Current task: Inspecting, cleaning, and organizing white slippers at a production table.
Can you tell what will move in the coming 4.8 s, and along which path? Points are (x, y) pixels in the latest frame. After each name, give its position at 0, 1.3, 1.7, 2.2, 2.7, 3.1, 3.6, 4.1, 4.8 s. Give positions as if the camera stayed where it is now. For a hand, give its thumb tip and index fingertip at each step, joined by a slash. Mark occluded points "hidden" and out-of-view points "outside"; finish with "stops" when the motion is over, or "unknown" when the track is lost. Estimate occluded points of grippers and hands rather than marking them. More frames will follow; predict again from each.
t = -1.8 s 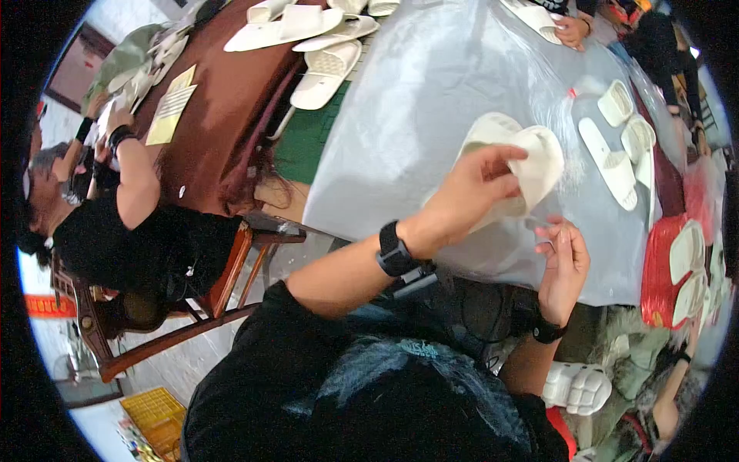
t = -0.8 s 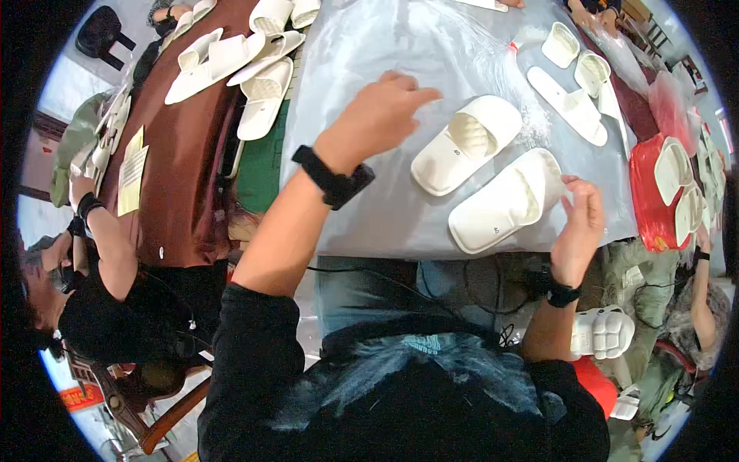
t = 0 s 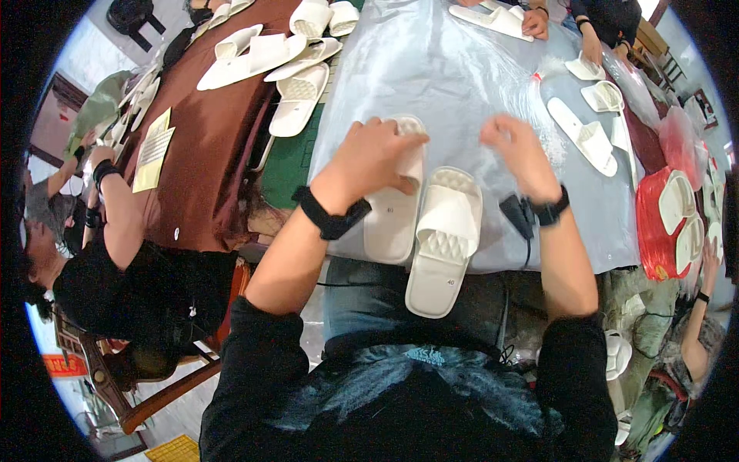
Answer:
white slipper: (394, 194) (388, 155) stops
thin clear plastic loop fastener: hidden hidden (424, 238) (422, 220) (416, 218) (429, 192) (423, 184) (419, 199) hidden
left hand: (401, 193)/(426, 143) (428, 241)/(442, 211) (400, 206)/(412, 229) (409, 180)/(409, 198) (409, 176)/(410, 191) (425, 158)/(427, 171) (415, 153)/(418, 165) (415, 159)/(415, 172) (361, 134)/(366, 151)
right hand: (491, 131)/(490, 139) (468, 236)/(468, 227) (442, 251)/(443, 243) (435, 249)/(438, 241) (423, 257)/(423, 249) (442, 228)/(445, 224) (433, 219)/(436, 217) (424, 234)/(426, 230) (435, 153)/(443, 155)

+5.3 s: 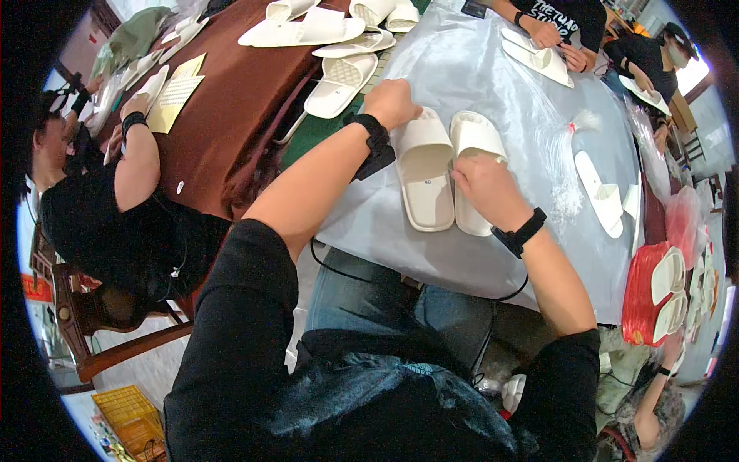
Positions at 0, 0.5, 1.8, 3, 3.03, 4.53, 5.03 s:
thin clear plastic loop fastener: hidden hidden (474, 97) (458, 102) (458, 101) (461, 109) (462, 109)
left hand: (414, 110)/(398, 103) (462, 105)/(461, 104) (465, 94)/(466, 91) (450, 96)/(451, 93) (450, 96)/(453, 93) (457, 108)/(456, 111) (458, 111)/(456, 114)
right hand: (457, 173)/(463, 174) (455, 178)/(459, 175) (484, 112)/(483, 99) (472, 100)/(470, 98) (472, 101)/(469, 99) (467, 96)/(464, 107) (466, 97)/(462, 108)

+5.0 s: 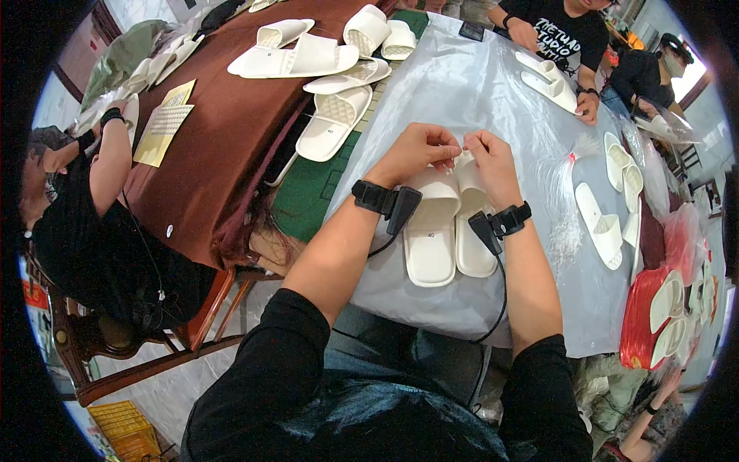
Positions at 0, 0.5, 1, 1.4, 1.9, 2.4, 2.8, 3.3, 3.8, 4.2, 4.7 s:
thin clear plastic loop fastener: (463, 149) (463, 149) (460, 150) (460, 149) (459, 149) (458, 144) (456, 143) (455, 147) (449, 157) (432, 151) (427, 151)
left hand: (459, 152)/(457, 155) (458, 152)/(456, 155) (458, 150)/(456, 153) (459, 150)/(456, 153) (456, 150)/(455, 151) (457, 146)/(456, 147) (456, 144)/(453, 147) (453, 144)/(454, 143) (452, 143)/(455, 143) (435, 132)/(437, 131) (433, 132)/(435, 132)
right hand: (468, 137)/(463, 146) (469, 137)/(464, 149) (465, 139)/(460, 150) (465, 139)/(461, 150) (463, 140)/(461, 150) (462, 141)/(464, 144) (460, 146)/(462, 148) (460, 148)/(461, 148) (566, 166)/(569, 168) (566, 234)/(567, 240) (582, 241)/(585, 255)

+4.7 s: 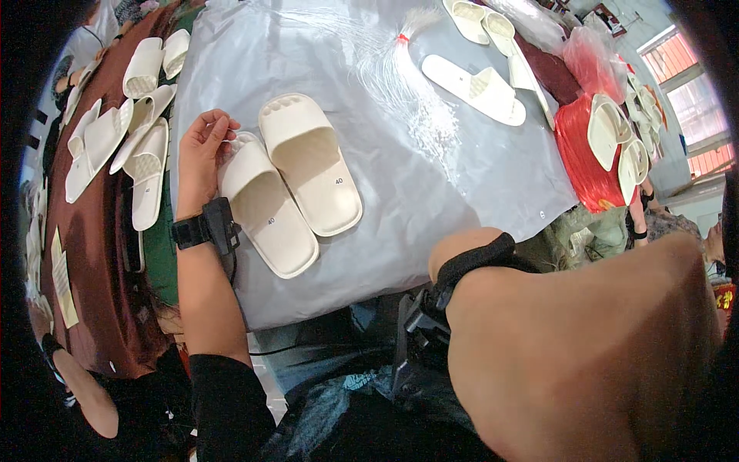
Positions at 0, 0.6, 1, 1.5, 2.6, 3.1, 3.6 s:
thin clear plastic loop fastener: (232, 139) (231, 137) (233, 138) (232, 138) (231, 133) (246, 135) hidden
left hand: (224, 118)/(229, 115) (224, 116)/(227, 113) (224, 117)/(229, 115) (224, 118)/(228, 114) (223, 113)/(227, 111) (239, 116)/(242, 116) (219, 99)/(222, 89)
right hand: (402, 131)/(424, 146) (416, 157)/(438, 181) (428, 161)/(452, 192) (461, 179)/(483, 220) (535, 215)/(546, 275) outside/(364, 91) (284, 196)/(266, 175)

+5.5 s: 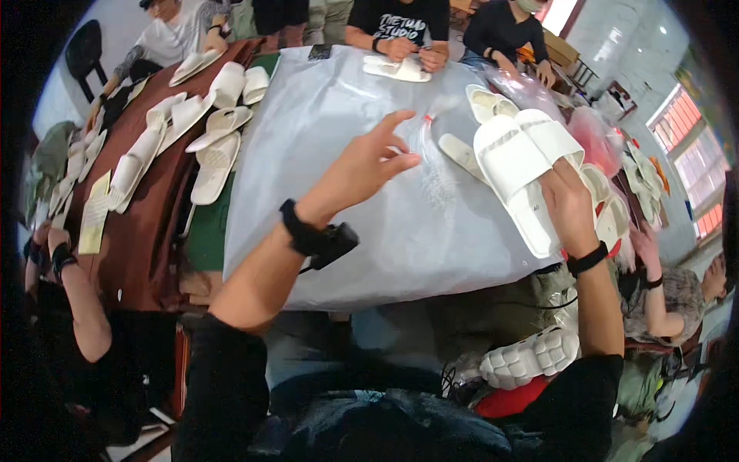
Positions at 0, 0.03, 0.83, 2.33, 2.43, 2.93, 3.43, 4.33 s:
white slipper: (515, 182) (507, 185) (537, 177) hidden hidden hidden hidden hidden
white slipper: (554, 150) (547, 149) (576, 160) hidden hidden hidden hidden hidden
white slipper: (129, 176) (129, 176) (129, 176) (130, 156) (128, 131) (312, 164) (305, 165) (341, 196)
white slipper: (146, 148) (146, 148) (146, 148) (140, 137) (138, 108) (358, 167) (336, 165) (418, 183)
left hand: (414, 160)/(414, 124) (419, 162)/(416, 125) (309, 109)/(321, 119) (128, 169)/(120, 163) (128, 160)/(118, 153) (308, 189)/(315, 164) (293, 188)/(297, 164) (323, 196)/(340, 155)
right hand: (550, 180)/(551, 181) (544, 182)/(545, 183) (560, 180)/(563, 177) (384, 148)/(380, 163) (398, 141)/(390, 156) (395, 142)/(391, 152) (379, 153)/(391, 158) (467, 119)/(478, 132)

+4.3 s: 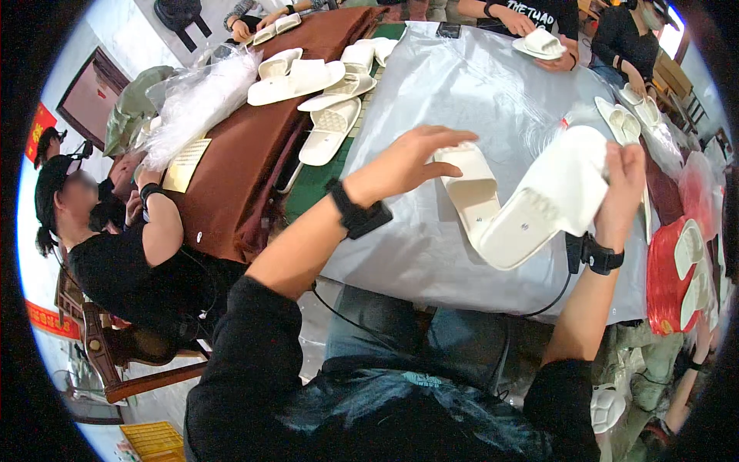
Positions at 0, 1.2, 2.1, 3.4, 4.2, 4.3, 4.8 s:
white slipper: (471, 194) (413, 211) (416, 209) stops
white slipper: (546, 199) (474, 191) stops
thin clear plastic loop fastener: hidden hidden hidden (485, 235) (487, 246) (490, 247) (459, 211)
left hand: (451, 187)/(478, 149) (404, 201)/(397, 163) (404, 219)/(400, 182) (379, 221)/(379, 203) (469, 238)/(475, 225) (476, 243)/(476, 237) (434, 215)/(436, 205)
right hand: (609, 146)/(616, 163) (504, 277)/(505, 273) (520, 263)/(517, 263) (521, 237)/(518, 245) (510, 253)/(508, 254) (506, 260)/(505, 258) (483, 221)/(488, 221)

